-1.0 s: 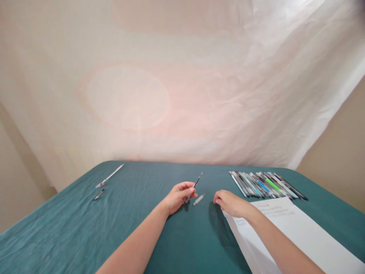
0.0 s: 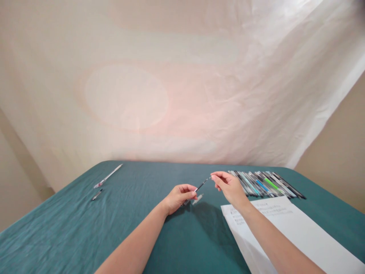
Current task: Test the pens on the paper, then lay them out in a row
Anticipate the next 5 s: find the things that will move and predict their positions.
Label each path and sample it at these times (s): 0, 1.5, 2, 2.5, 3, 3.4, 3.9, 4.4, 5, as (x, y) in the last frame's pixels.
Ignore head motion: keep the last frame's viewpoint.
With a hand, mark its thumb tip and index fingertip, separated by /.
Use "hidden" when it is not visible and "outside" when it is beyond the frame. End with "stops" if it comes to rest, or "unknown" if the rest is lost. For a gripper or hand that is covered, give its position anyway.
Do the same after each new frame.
translucent gray pen grip section: (197, 199) (199, 198) (213, 174) (212, 176) (211, 178) (207, 183) (203, 186) (205, 189) (203, 185)
right hand: (214, 177)/(211, 176) (205, 197)/(204, 197) (221, 173)/(220, 169) (220, 174)/(219, 170) (218, 175)/(217, 170) (213, 180)/(212, 176) (210, 182)/(208, 180) (209, 183)/(208, 189) (210, 182)/(204, 178)

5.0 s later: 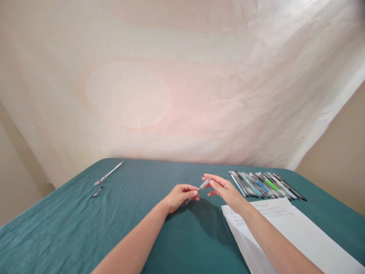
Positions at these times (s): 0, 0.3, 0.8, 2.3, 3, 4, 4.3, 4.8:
clear pen with black refill: (194, 193) (195, 194) (196, 194) (201, 193) (214, 191) (212, 182) (219, 181) (264, 193)
left hand: (198, 193)/(201, 192) (198, 192)/(201, 192) (199, 193)/(201, 194) (205, 193)/(205, 194) (215, 203)/(218, 187) (211, 195)/(212, 186) (216, 193)/(217, 182) (229, 226)/(238, 217)
right hand: (211, 181)/(205, 177) (211, 182)/(205, 179) (211, 182)/(204, 179) (214, 177)/(206, 178) (221, 173)/(213, 179) (217, 181)/(211, 170) (221, 178)/(215, 171) (252, 195)/(249, 198)

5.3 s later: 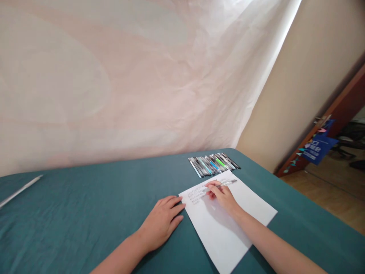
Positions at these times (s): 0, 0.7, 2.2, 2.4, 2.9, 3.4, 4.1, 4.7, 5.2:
right hand: (210, 186)/(208, 188) (205, 195)/(208, 197) (204, 196)/(205, 197) (205, 195)/(207, 198) stops

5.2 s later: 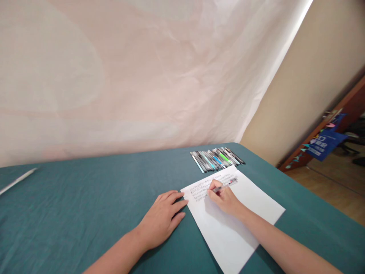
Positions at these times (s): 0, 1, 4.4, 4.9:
right hand: (210, 192)/(212, 195) (211, 190)/(213, 194) (193, 167)/(201, 157) (196, 161)/(210, 152)

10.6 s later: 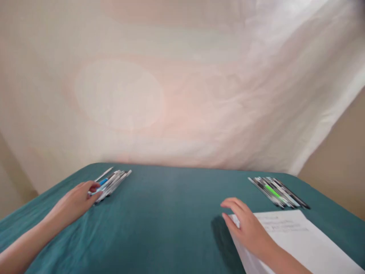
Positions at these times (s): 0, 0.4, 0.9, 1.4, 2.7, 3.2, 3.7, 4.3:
bunch of pens including a green pen: (279, 193) (274, 188) (272, 188) (265, 186) (111, 181) (119, 190) stops
left hand: (102, 193)/(101, 189) (170, 209)/(172, 205) (179, 211)/(181, 208) (178, 210)/(181, 209) (123, 180)/(122, 175) (139, 181)/(124, 172) (146, 189)/(138, 177) (174, 234)/(177, 215)
right hand: (229, 216)/(224, 208) (259, 190)/(278, 177) (264, 188)/(275, 182) (265, 192)/(263, 184) unknown

